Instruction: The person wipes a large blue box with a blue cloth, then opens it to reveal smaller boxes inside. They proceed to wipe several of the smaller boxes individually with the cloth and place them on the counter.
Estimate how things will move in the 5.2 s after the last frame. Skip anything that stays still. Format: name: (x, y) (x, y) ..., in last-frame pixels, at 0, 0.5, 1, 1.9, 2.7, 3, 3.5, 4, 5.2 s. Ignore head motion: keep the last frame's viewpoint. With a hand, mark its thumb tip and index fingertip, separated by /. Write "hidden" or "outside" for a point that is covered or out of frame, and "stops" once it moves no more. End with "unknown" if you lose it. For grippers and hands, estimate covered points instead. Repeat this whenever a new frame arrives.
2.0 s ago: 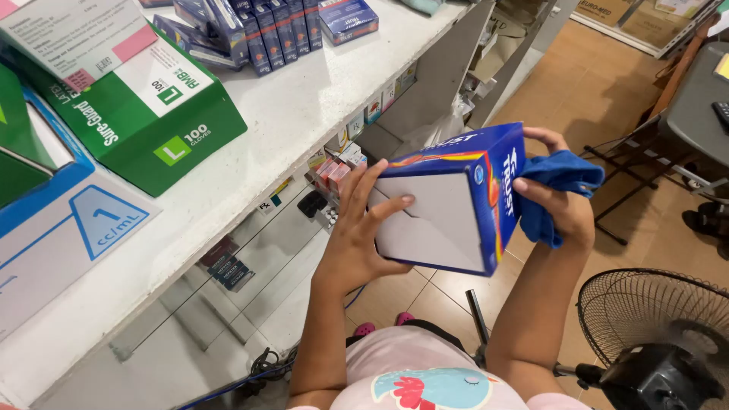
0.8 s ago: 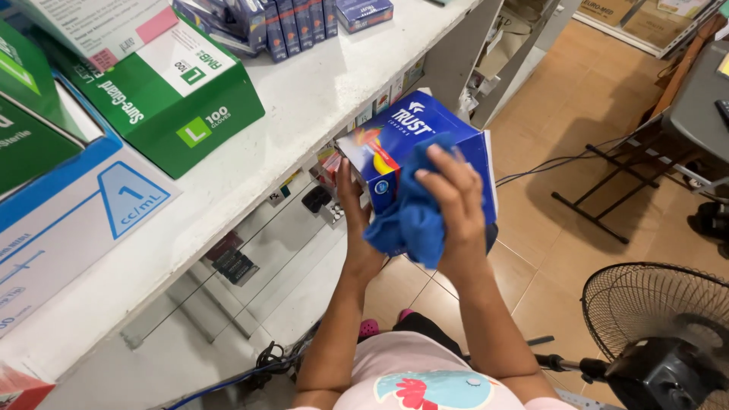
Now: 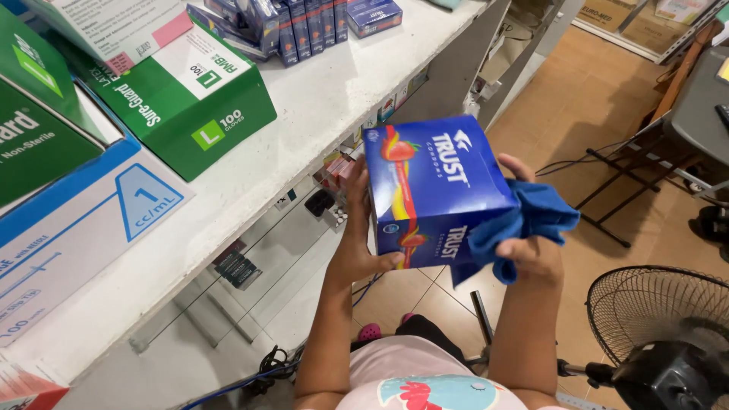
large blue Trust box: (435, 191) (437, 202) (437, 200) (423, 157) (458, 181) (440, 194) (448, 173) (458, 158) (446, 178)
blue cloth: (524, 225) (470, 274) (517, 269) (438, 203) (534, 214) (499, 260) (554, 210) (427, 203) (446, 240)
left hand: (413, 257)/(370, 165) (353, 192)/(406, 202) (380, 201)/(401, 193) (410, 212)/(375, 165) (427, 241)/(402, 176) (360, 190)/(407, 200) (393, 201)/(375, 162) (415, 205)/(373, 160) (414, 198)/(388, 149)
right hand: (485, 254)/(503, 151) (445, 272)/(424, 233) (478, 284)/(490, 230) (416, 202)/(428, 162) (497, 212)/(497, 191) (497, 249)/(480, 244) (552, 196)/(564, 186) (398, 214)/(398, 188) (435, 230)/(432, 212)

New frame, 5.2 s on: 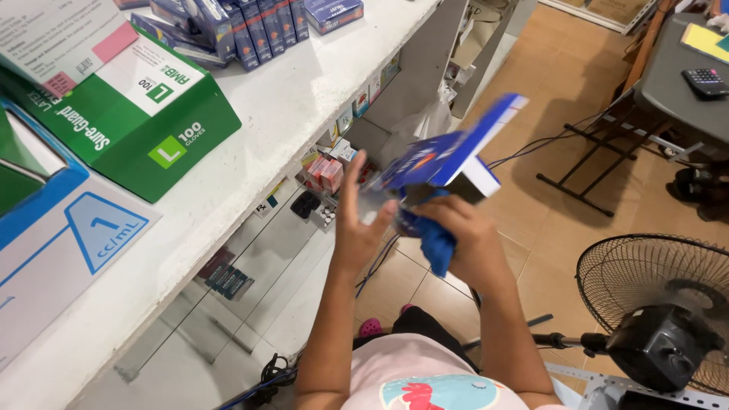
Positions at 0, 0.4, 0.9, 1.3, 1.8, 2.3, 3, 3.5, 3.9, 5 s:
large blue Trust box: (427, 177) (388, 244) (387, 234) (399, 222) (394, 233) (380, 214) (412, 261) (433, 174) (445, 238) (388, 175)
blue cloth: (434, 239) (423, 249) (425, 260) (459, 173) (417, 168) (447, 197) (486, 189) (396, 226) (411, 173) (460, 206)
left hand: (397, 200)/(364, 154) (408, 188)/(401, 147) (366, 131)/(380, 146) (374, 158)/(391, 164) (375, 187)/(411, 194) (418, 203)/(417, 141) (385, 198)/(394, 208) (383, 192)/(403, 196) (367, 186)/(388, 177) (365, 168)/(413, 163)
right hand: (422, 230)/(417, 212) (411, 237)/(397, 231) (411, 248)/(395, 239) (445, 160)/(453, 138) (399, 180)/(387, 156) (396, 196)/(427, 175) (455, 193)/(482, 148) (383, 249)/(374, 205) (396, 174)/(401, 142) (443, 198)/(445, 178)

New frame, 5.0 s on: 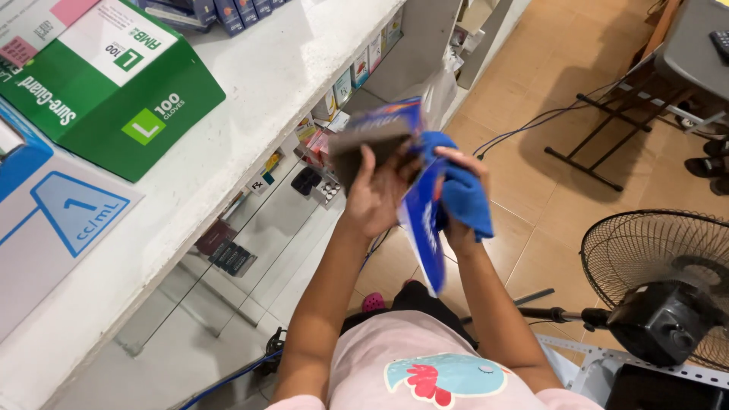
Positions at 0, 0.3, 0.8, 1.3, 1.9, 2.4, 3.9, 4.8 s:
large blue Trust box: (385, 154) (444, 153) (416, 147) (404, 144) (397, 137) (384, 199) (387, 165) (483, 114)
blue cloth: (460, 188) (407, 209) (515, 137) (429, 201) (483, 141) (433, 201) (466, 142) (533, 226)
left hand: (361, 147)/(412, 141) (377, 155)/(409, 153) (407, 202)/(396, 228) (336, 174)/(389, 150) (404, 215)/(413, 194) (354, 171)/(382, 166) (361, 199)/(359, 169) (455, 160)/(461, 161)
right hand: (442, 180)/(445, 158) (391, 230)/(384, 192) (509, 120)/(508, 116) (413, 212)/(415, 185) (479, 128)/(479, 109) (414, 202)/(417, 180) (435, 152)/(444, 113) (540, 240)/(536, 161)

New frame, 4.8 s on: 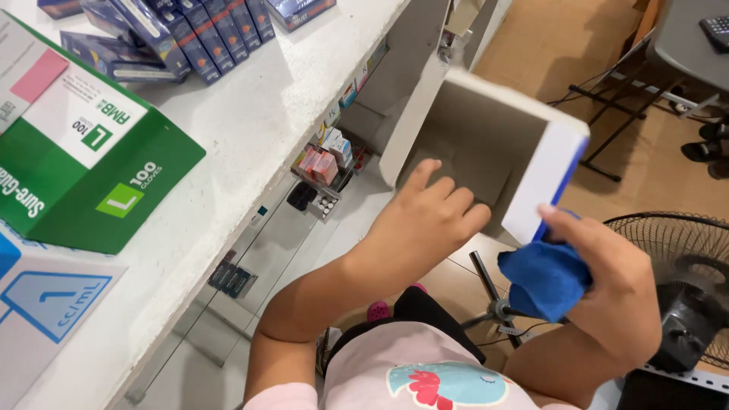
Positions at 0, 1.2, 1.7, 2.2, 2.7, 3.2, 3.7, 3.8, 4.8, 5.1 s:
large blue Trust box: (484, 159) (472, 17) outside outside outside outside outside outside outside outside
blue cloth: (544, 277) hidden (547, 11) outside outside outside outside outside outside outside
left hand: (456, 213)/(463, 215) (473, 15)/(492, 21) outside outside outside outside outside outside outside outside

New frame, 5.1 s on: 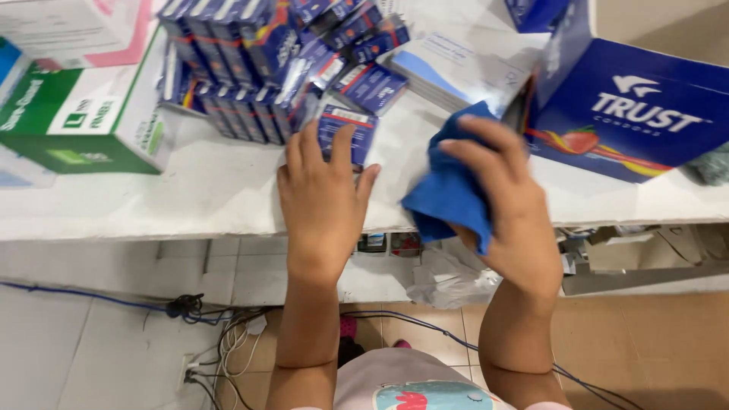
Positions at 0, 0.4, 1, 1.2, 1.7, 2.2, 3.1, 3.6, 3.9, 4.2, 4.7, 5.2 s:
blue cloth: (453, 182) (387, 195) (379, 205) (411, 209) (446, 222) (479, 244) (484, 246) (502, 233) (498, 226) (480, 246) (508, 246) (487, 245)
small blue Trust pack: (346, 134) (350, 176) (346, 191) (359, 176) (417, 186) (445, 221) (425, 235) (446, 208) (443, 195) (430, 195) (449, 240) (444, 196)
left hand: (375, 168)/(347, 131) (357, 217)/(335, 126) (348, 237)/(343, 151) (353, 211)/(343, 140) (403, 239)/(429, 170) (427, 283)/(462, 218) (432, 261)/(439, 214) (449, 249)/(452, 237) (428, 257)/(434, 235) (445, 251)/(449, 212) (450, 262)/(449, 257) (449, 257)/(451, 222)
right hand: (442, 217)/(444, 150) (377, 220)/(377, 174) (372, 227)/(376, 192) (402, 226)/(421, 206) (388, 237)/(410, 243) (430, 247)/(491, 264) (431, 251)/(487, 241) (456, 240)/(517, 178) (477, 206)/(497, 191) (438, 238)/(478, 227) (468, 249)/(505, 196) (459, 232)/(497, 238)

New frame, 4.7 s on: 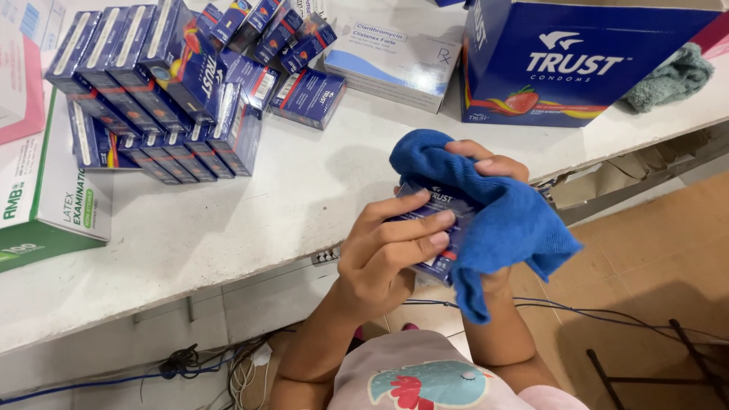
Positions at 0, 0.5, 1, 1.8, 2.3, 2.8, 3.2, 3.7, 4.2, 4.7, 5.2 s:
blue cloth: (496, 216) (474, 221) (508, 216) (457, 220) (510, 238) (502, 247) (540, 177) (461, 177) (387, 189) (379, 161) (460, 225)
small blue Trust pack: (436, 225) (420, 184) (439, 198) (414, 201) (430, 221) (441, 238) (400, 158) (404, 147) stops
small blue Trust pack: (308, 98) (308, 98) (308, 98) (308, 98) (308, 98) (308, 98) (308, 98) (308, 98) (320, 79) (340, 107) (423, 184)
left hand: (444, 247)/(442, 243) (440, 242)/(434, 208) (462, 253)/(457, 226) (411, 240)/(412, 186) (412, 227)/(415, 184) (437, 212)/(444, 169) (401, 178)/(374, 155) (385, 164)/(395, 132) (326, 119)/(307, 71) (342, 139)/(325, 93) (431, 256)/(397, 140)
right hand: (459, 230)/(479, 168) (444, 216)/(482, 212) (472, 225)/(495, 152) (405, 238)/(425, 207) (477, 230)/(503, 199) (481, 258)/(508, 214) (555, 148)/(552, 139) (430, 150)/(438, 145) (360, 190)/(353, 160) (367, 168)/(356, 120) (439, 245)/(500, 218)

